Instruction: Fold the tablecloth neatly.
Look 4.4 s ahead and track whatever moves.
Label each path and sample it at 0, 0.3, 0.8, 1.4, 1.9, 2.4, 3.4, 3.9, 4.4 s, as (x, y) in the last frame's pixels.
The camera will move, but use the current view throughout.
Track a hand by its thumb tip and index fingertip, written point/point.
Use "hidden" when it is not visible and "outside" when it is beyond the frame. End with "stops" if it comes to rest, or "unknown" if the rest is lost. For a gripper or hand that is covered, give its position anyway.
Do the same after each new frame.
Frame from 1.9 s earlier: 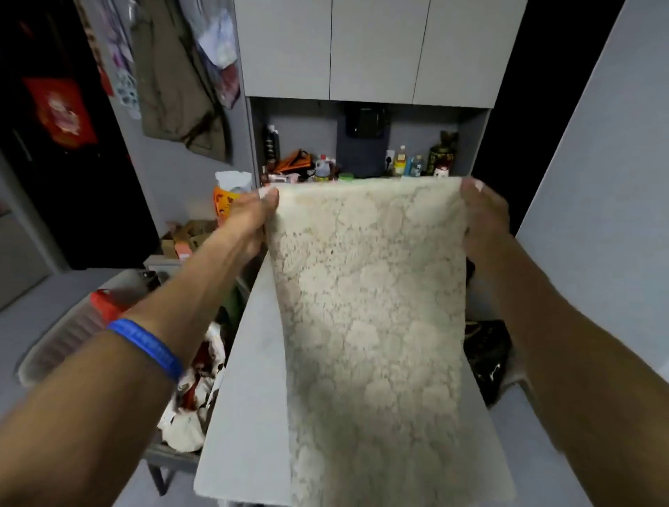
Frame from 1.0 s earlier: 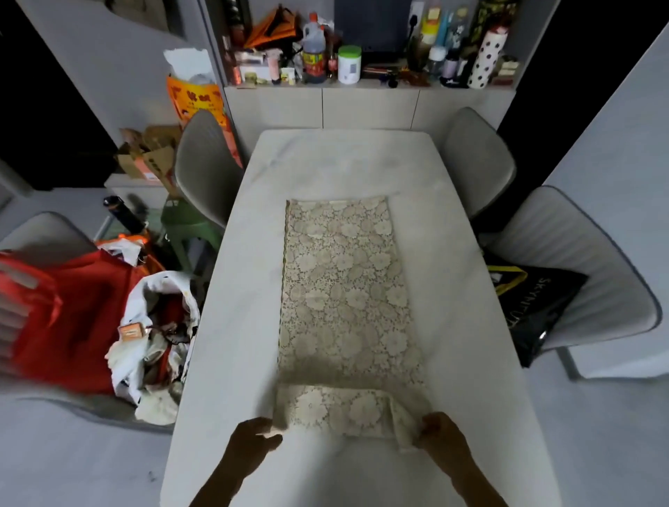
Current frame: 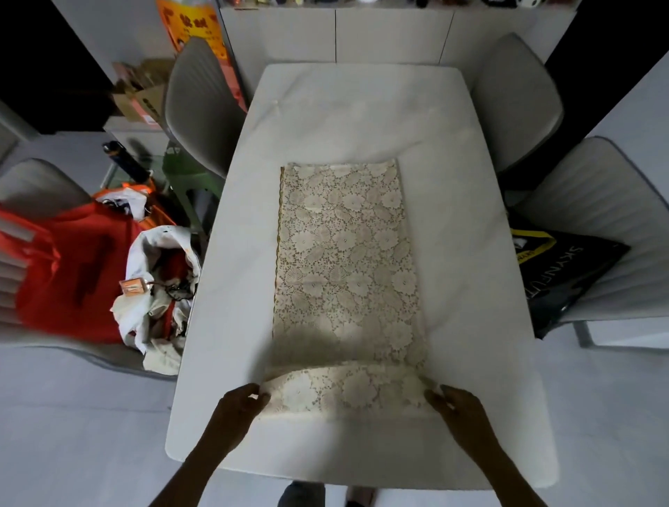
cream lace tablecloth: (346, 284) (344, 270) (341, 266) (346, 271) (346, 270) (347, 296) (345, 292) (345, 294) (347, 297)
left hand: (270, 393)/(262, 406) (276, 331)/(270, 348) (281, 361)/(267, 374) (277, 366)/(274, 366) (281, 364)/(274, 370) (268, 405)/(269, 405) (279, 353)/(274, 345) (277, 361)/(276, 368) (272, 363)/(273, 366)
right hand: (426, 392)/(431, 404) (417, 329)/(412, 341) (411, 314)/(409, 333) (424, 356)/(429, 365) (423, 362)/(430, 373) (432, 396)/(443, 400) (414, 333)/(414, 340) (419, 355)/(419, 357) (421, 357)/(426, 366)

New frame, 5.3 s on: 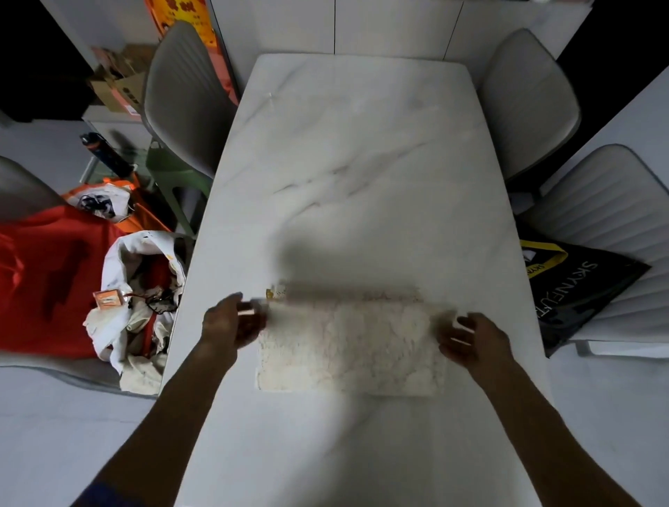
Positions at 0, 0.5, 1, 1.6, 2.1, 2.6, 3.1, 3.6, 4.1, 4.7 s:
cream lace tablecloth: (350, 343) (352, 335) (359, 258) (360, 336) (357, 337) (354, 337) (354, 329) (355, 340) (355, 339) (358, 355)
left hand: (247, 302)/(254, 309) (281, 361)/(276, 336) (298, 332)/(302, 315) (340, 383)/(326, 379) (331, 394)/(324, 390) (333, 303)/(329, 281) (330, 288)/(319, 266) (330, 286)/(318, 262) (339, 369)/(320, 341) (321, 414)/(329, 394)
right hand: (462, 318)/(454, 325) (404, 334)/(410, 331) (389, 301)/(370, 281) (394, 412)/(398, 366) (381, 366)/(383, 333) (365, 304)/(366, 283) (359, 279)/(364, 255) (355, 282)/(364, 257) (367, 365)/(375, 331) (413, 415)/(406, 399)

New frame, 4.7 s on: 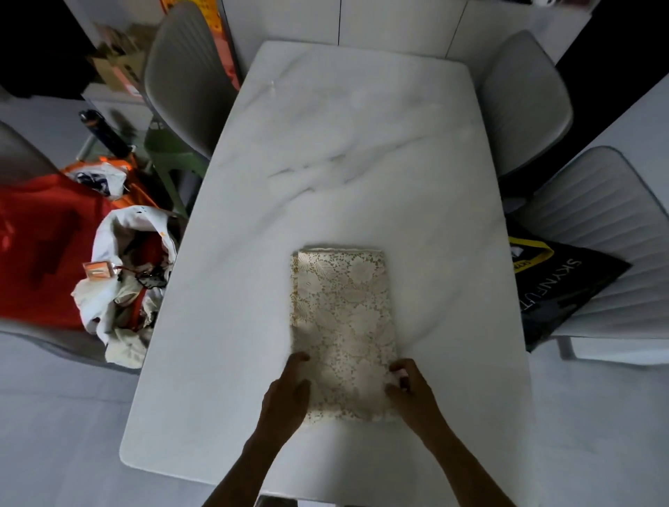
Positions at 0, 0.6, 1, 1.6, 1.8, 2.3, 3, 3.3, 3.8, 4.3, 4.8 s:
cream lace tablecloth: (343, 333) (338, 371) (338, 369) (338, 340) (339, 339) (339, 333) (334, 371) (338, 363) (338, 367) (342, 354) (349, 367)
left hand: (303, 387)/(312, 369) (278, 460)/(304, 405) (296, 451)/(314, 407) (286, 350)/(284, 381) (293, 344)/(285, 378) (292, 341)/(291, 372) (292, 392)/(299, 375) (305, 359)/(295, 367) (304, 378)/(297, 353) (300, 348)/(291, 359) (331, 349)/(327, 361)
right hand: (393, 393)/(387, 378) (395, 457)/(367, 413) (383, 440)/(366, 414) (382, 352)/(381, 377) (382, 346)/(381, 370) (350, 408)/(337, 366) (360, 403)/(344, 394) (350, 356)/(341, 333) (340, 347)/(337, 342) (333, 357)/(339, 329) (363, 361)/(368, 329)

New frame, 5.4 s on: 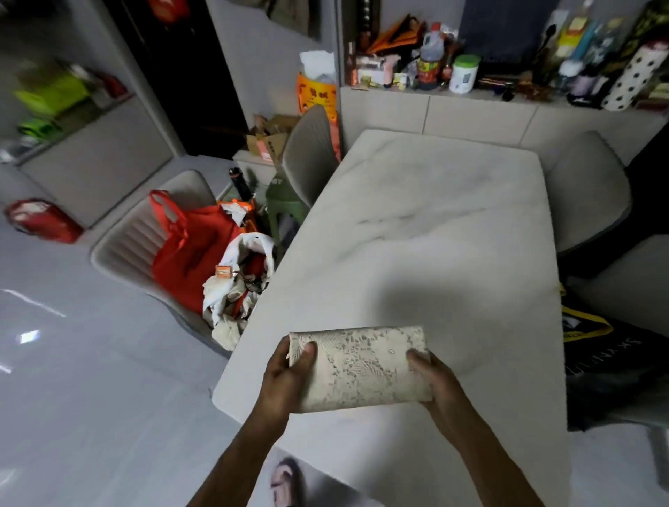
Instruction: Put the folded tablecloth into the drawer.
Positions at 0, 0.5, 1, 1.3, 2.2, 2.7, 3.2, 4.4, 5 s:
cream lace tablecloth: (359, 368) (76, 485) outside outside hidden hidden outside outside outside
left hand: (308, 346)/(309, 339) outside/(1, 484) outside outside unknown
right hand: (401, 357)/(394, 352) (112, 427)/(125, 405) outside outside outside outside outside outside outside

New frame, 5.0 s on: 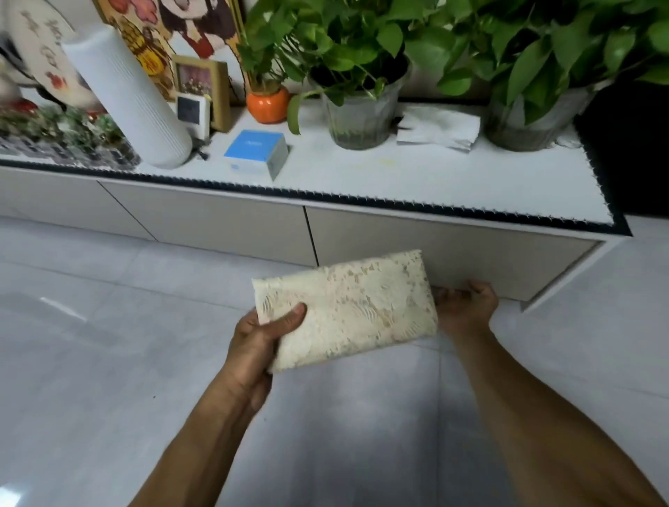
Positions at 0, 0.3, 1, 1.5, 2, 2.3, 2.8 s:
cream lace tablecloth: (347, 310) (343, 299) (377, 264) (417, 270) (432, 296) (428, 302) (416, 316)
grey cabinet drawer: (444, 254) (453, 262) (486, 309) (431, 352) (431, 358) stops
left hand: (307, 315)/(305, 300) (298, 307)/(300, 291) (325, 267)/(329, 247) (366, 268)/(364, 248) (384, 283)/(383, 270) (371, 286)/(372, 282) (368, 297)/(362, 272)
right hand: (461, 285)/(461, 284) (460, 292)/(470, 301) (503, 283)/(494, 278) (522, 356)/(514, 335) (512, 319)/(498, 287) (472, 289)/(464, 287) (456, 296)/(473, 269)

